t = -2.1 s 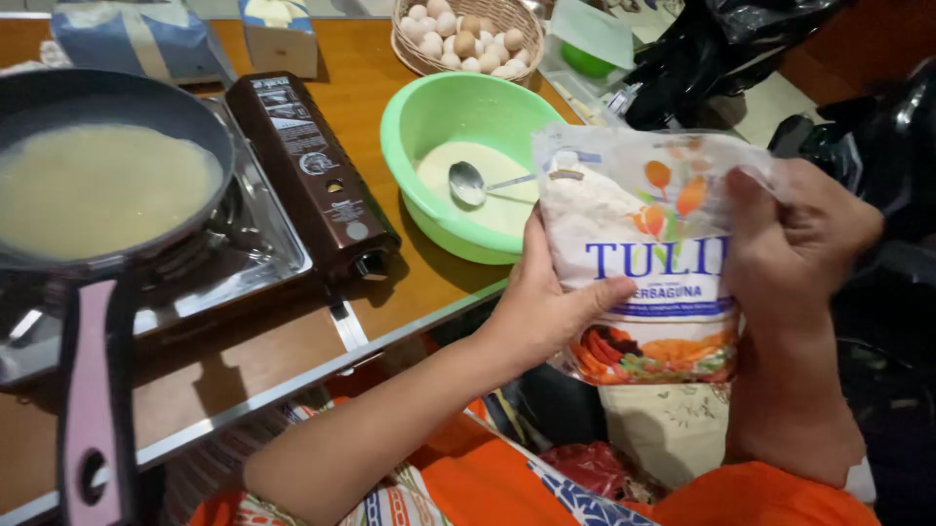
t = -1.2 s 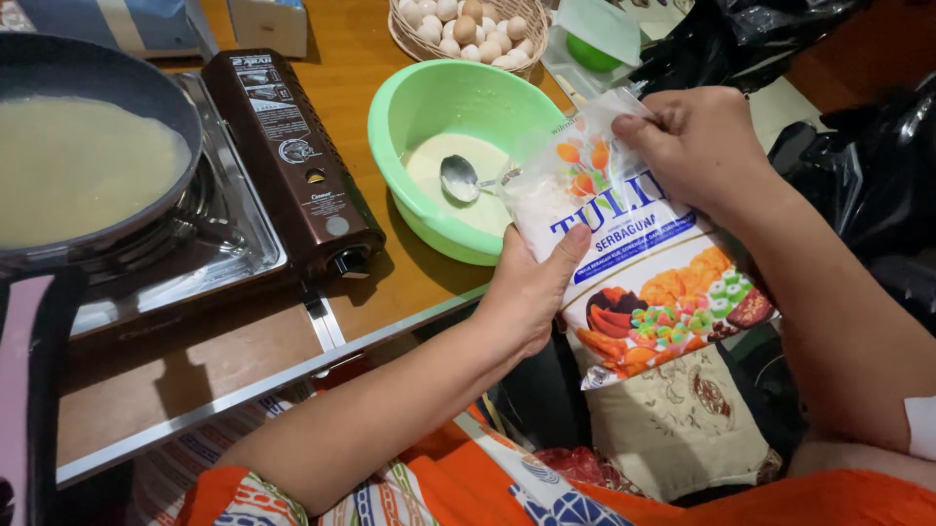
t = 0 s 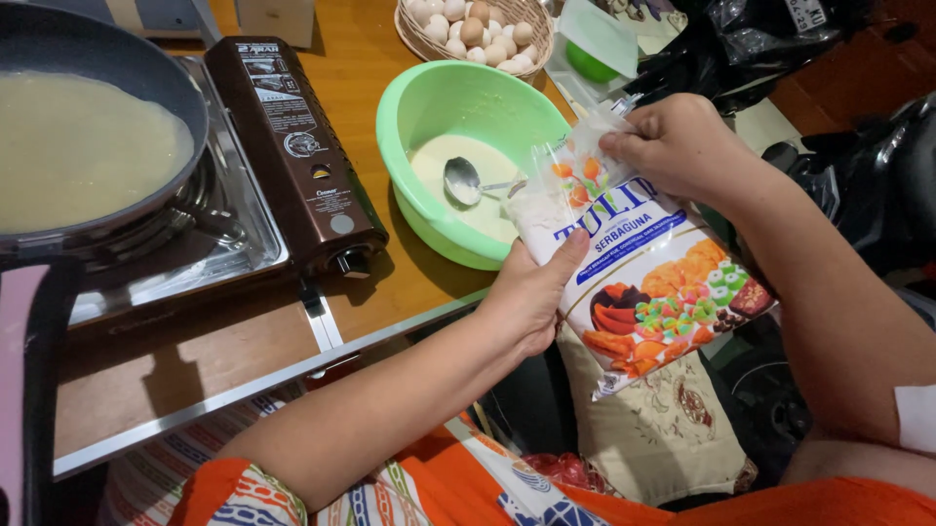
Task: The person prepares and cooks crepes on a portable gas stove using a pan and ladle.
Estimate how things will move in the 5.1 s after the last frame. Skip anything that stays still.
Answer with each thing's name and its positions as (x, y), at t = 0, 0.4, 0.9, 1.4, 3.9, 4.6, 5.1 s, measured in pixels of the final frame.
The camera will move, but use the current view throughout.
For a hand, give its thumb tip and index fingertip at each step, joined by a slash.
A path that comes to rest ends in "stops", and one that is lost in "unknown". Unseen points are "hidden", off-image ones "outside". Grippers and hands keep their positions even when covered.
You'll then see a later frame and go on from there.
Tulip flour bag: (632, 251) (633, 250) (630, 250) (632, 255) outside (427, 2) (398, 37)
left hand: (584, 231)/(591, 212) (587, 231)/(588, 212) (586, 233)/(584, 209) (591, 233)/(574, 206) (402, 311)/(419, 272) (408, 367)/(419, 286) (484, 281)/(449, 189)
right hand: (608, 143)/(625, 164) (610, 141)/(624, 160) (609, 143)/(628, 159) (623, 148)/(630, 167) outside outside (636, 106)/(653, 108)

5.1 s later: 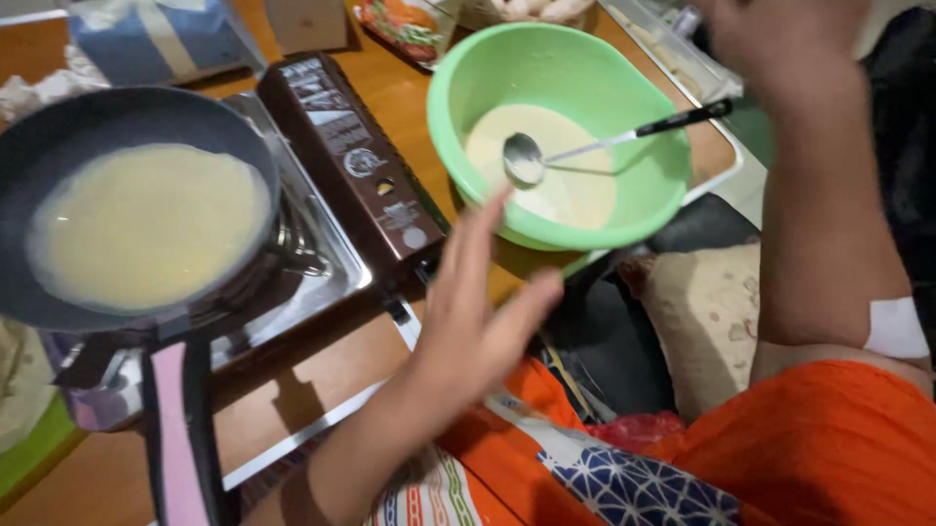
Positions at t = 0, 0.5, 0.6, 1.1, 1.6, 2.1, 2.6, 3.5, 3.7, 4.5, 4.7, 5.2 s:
green plastic mixing bowl: (556, 137) (556, 137) (565, 134) (571, 140) (566, 141) (564, 141) (557, 143) (555, 156) (554, 159) (560, 159) (576, 153) (583, 147)
metal ladle with black handle: (611, 140) (646, 154) (664, 136) (722, 170) (698, 175) (701, 172) (687, 177) (585, 99) (635, 119) (656, 171) (660, 144) (686, 158)
left hand: (546, 277)/(495, 186) (508, 172)/(417, 136) (512, 174)/(437, 140) (511, 190)/(478, 143) (509, 190)/(479, 145) (506, 190)/(475, 147) (495, 179)/(456, 129) (486, 183)/(449, 123) (488, 182)/(452, 122) (487, 185)/(460, 160) (513, 198)/(482, 174) (523, 203)/(518, 195)
right hand: (693, 28)/(714, 24) (647, 142)/(647, 140) (657, 134)/(654, 131) (714, 160)/(704, 162) (712, 157)/(699, 158) (715, 155)/(709, 153) (689, 144)/(684, 144) (614, 87)/(579, 79) (667, 110)/(642, 101) (683, 177)/(662, 154) (671, 159)/(648, 139) (698, 185)/(685, 165)

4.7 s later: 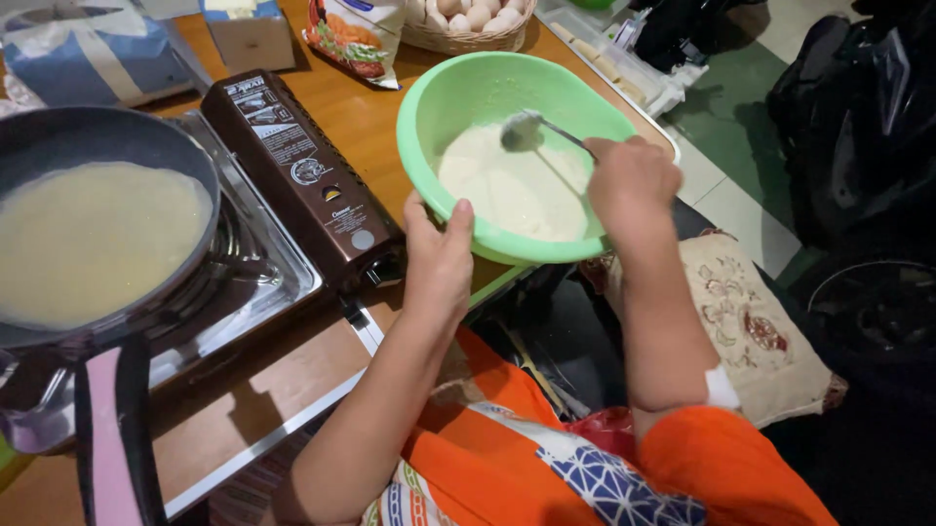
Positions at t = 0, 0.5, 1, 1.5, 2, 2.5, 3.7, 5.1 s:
metal ladle with black handle: (567, 137) (598, 152) (589, 143) (541, 192) (520, 107) (602, 197) (596, 200) (557, 166)
left hand: (461, 201)/(432, 181) (469, 205)/(467, 199) stops
right hand: (610, 161)/(589, 143) (636, 184)/(623, 167) (621, 173)/(614, 159) (592, 197)/(570, 182) (575, 122)/(550, 112) (668, 181)/(640, 176) (668, 201)/(651, 188) (599, 153)/(601, 162)

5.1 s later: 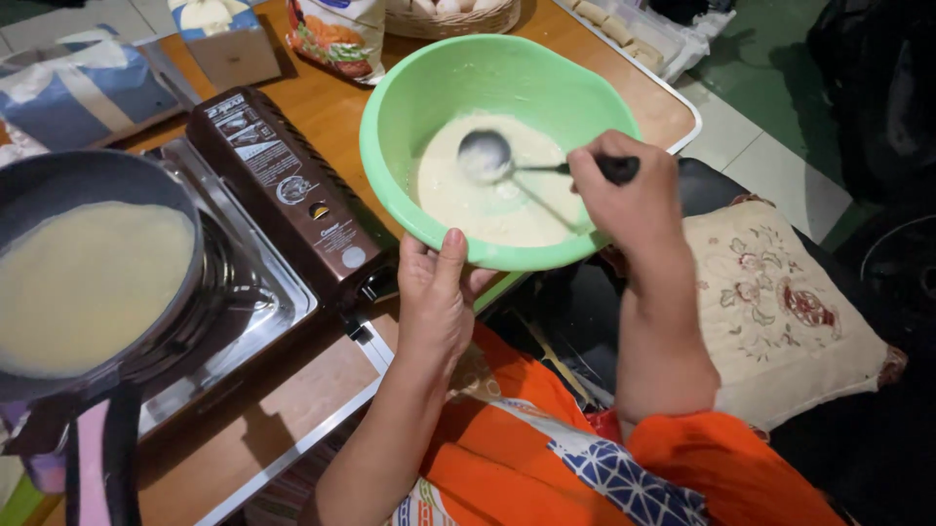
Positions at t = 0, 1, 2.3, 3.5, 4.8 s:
green plastic mixing bowl: (500, 152) (493, 155) (485, 157) (487, 155) (515, 134)
metal ladle with black handle: (546, 168) (611, 181) (585, 179) (566, 181) (569, 121)
right hand: (590, 150)/(594, 158) (639, 153)/(643, 157) (591, 135)/(592, 146) (571, 139)/(574, 141) (572, 145)/(571, 124)

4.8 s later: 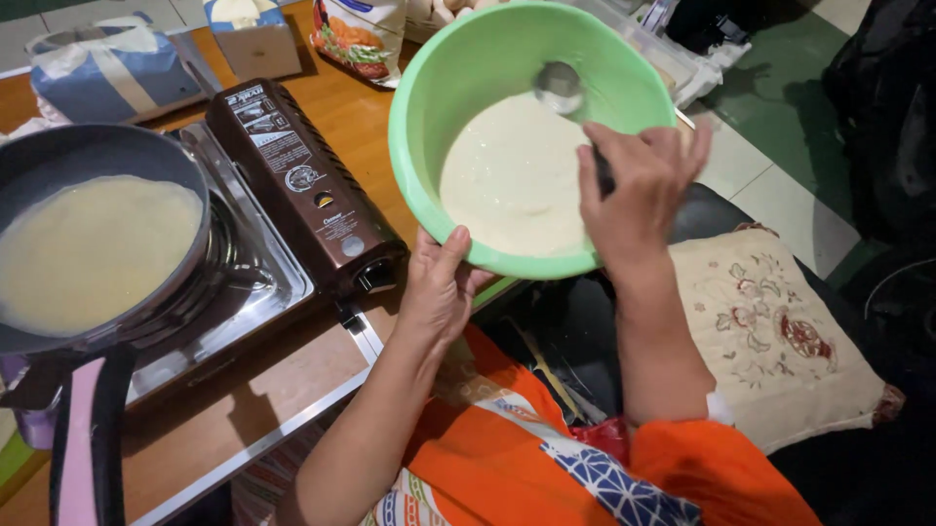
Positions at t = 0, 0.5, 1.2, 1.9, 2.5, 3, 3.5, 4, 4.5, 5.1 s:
green plastic mixing bowl: (529, 140) (517, 150) (500, 154) (515, 160) (499, 161) (494, 161) (501, 164) (499, 163) (498, 163) (487, 164)
metal ladle with black handle: (582, 131) (590, 194) (601, 156) (564, 192) (571, 120) (526, 165) (573, 180) (595, 136) (589, 130) (475, 140)
left hand: (464, 229)/(462, 206) (459, 231)/(456, 206) (455, 232)/(452, 209) (484, 212)/(483, 193) (454, 218)/(454, 200) (454, 222)/(454, 204) (456, 222)/(457, 203) (455, 221)/(456, 205) (457, 220)/(458, 203) (463, 224)/(464, 207)
right hand: (584, 155)/(584, 135) (620, 212)/(610, 191) (631, 200)/(627, 187) (624, 148)/(604, 166) (606, 161)/(609, 145) (574, 120)/(570, 131) (615, 117)/(607, 129) (618, 103)/(614, 112) (612, 85)/(623, 95) (497, 151)/(490, 145)

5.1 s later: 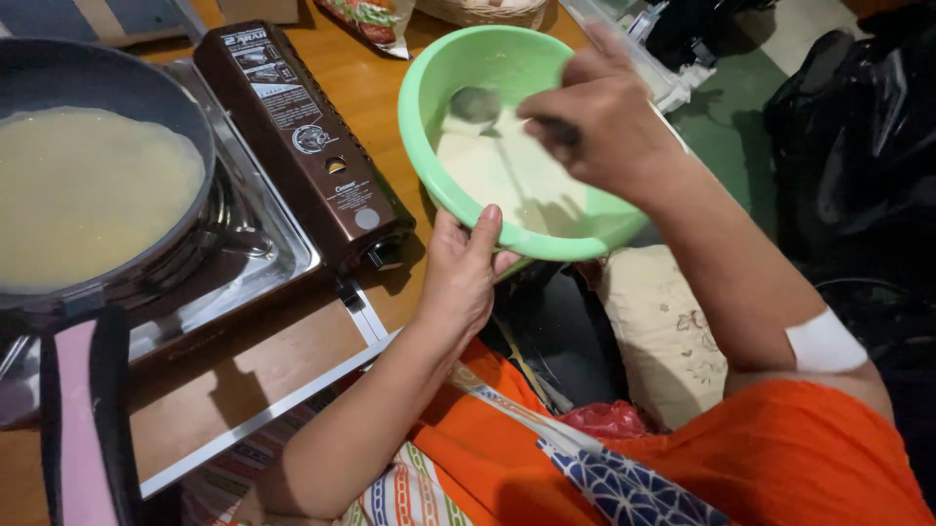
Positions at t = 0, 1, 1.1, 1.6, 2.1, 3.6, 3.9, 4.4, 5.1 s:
green plastic mixing bowl: (524, 145) (525, 144) (524, 143) (524, 140) (529, 137) (535, 133) (536, 132) (536, 130) (568, 139)
metal ladle with black handle: (515, 117) (559, 113) (528, 108) (624, 169) (524, 137) (562, 110) (629, 116) (625, 116) (564, 106)
left hand: (493, 206)/(491, 188) (488, 205)/(488, 186) (488, 203)/(487, 186) (488, 201)/(484, 182) (492, 201)/(488, 182) (493, 199)/(490, 181) (494, 200)/(488, 182) (493, 199)/(488, 183) (505, 175)/(502, 158)
right hand: (536, 131)/(531, 125) (592, 165)/(574, 145) (560, 155)/(543, 134) (637, 192)/(636, 172) (569, 96)/(557, 114) (611, 78)/(605, 92) (660, 80)/(653, 93) (660, 91)/(652, 103) (588, 144)/(581, 120)

